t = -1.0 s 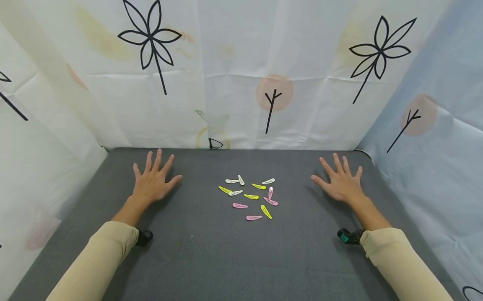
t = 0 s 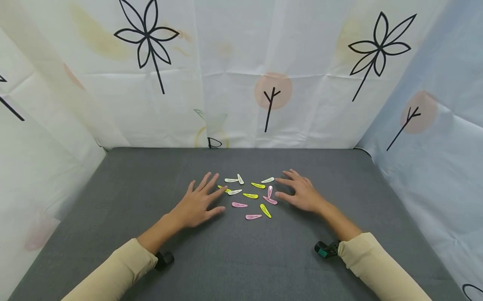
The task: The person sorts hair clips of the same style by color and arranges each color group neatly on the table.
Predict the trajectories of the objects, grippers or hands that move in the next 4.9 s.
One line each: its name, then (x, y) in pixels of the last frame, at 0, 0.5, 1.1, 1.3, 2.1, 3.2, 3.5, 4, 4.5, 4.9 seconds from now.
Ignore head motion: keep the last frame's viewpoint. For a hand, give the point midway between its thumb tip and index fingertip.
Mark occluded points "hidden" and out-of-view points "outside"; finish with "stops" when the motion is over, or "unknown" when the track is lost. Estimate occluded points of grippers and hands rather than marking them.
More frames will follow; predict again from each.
pink hair clip: (239, 205) (239, 205) (240, 205) (240, 205) (240, 204) (214, 197) (190, 194) (182, 196) stops
left hand: (224, 199) (231, 211) (233, 213) (234, 213) (239, 205) (212, 197) (189, 195) (181, 196) (180, 196) (197, 198)

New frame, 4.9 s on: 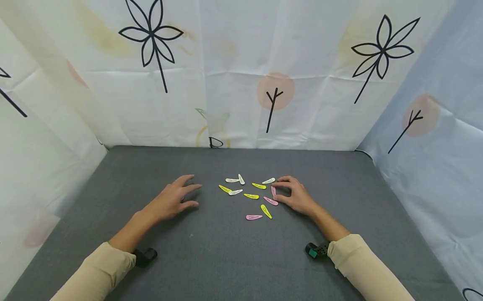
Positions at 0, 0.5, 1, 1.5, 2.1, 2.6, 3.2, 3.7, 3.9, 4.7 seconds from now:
pink hair clip: (254, 217) (254, 217) (254, 217) (255, 217) (256, 215) (252, 215) (207, 196) (190, 196) stops
left hand: (198, 197) (240, 218) (249, 226) (255, 218) (258, 216) (254, 215) (207, 199) (190, 196) stops

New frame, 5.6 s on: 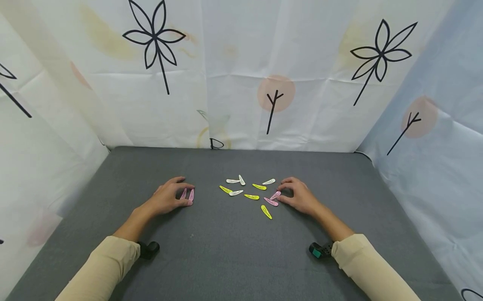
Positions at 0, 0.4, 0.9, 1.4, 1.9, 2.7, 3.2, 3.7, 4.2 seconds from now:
pink hair clip: (275, 195) (274, 197) (273, 195) (273, 195) (263, 184) (210, 190) (198, 194) stops
right hand: (277, 196) (278, 202) (275, 197) (273, 196) (262, 185) (208, 190) (195, 194) (195, 195) (202, 192)

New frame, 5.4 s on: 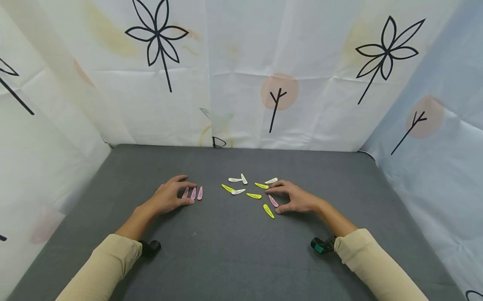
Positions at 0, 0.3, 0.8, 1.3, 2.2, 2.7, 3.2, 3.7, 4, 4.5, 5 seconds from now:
pink hair clip: (273, 201) (273, 202) (273, 201) (258, 192) (216, 190) (208, 193) stops
right hand: (270, 203) (270, 203) (270, 202) (255, 193) (212, 190) (204, 194) (204, 194) (204, 194) (210, 191) (251, 178) (272, 180)

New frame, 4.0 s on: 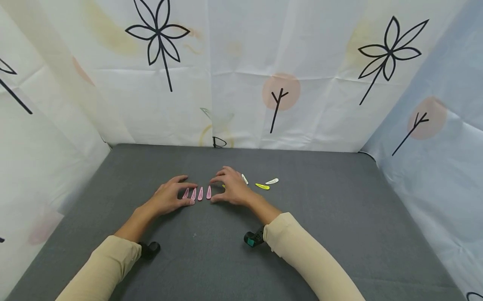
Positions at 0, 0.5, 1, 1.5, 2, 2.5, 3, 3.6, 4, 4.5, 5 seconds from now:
yellow hair clip: (223, 186) (223, 186) (223, 186) (223, 186) (223, 186) (223, 186) (223, 186) (223, 186) (223, 186) (233, 191) (231, 190)
left hand: (193, 195) (193, 195) (193, 195) (193, 195) (193, 195) (193, 195) (193, 195) (194, 195) (202, 187) (228, 197) (235, 199)
right hand: (210, 191) (252, 178) (273, 180) stops

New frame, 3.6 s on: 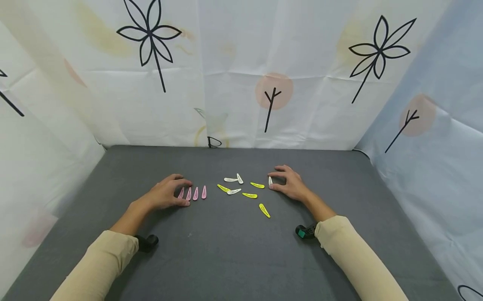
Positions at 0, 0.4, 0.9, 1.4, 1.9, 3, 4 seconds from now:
white hair clip: (234, 191) (234, 191) (234, 191) (234, 191) (233, 192) (194, 195) (176, 211)
left hand: (189, 195) (196, 187) (223, 196) (230, 198) (234, 192) (193, 198) (176, 214)

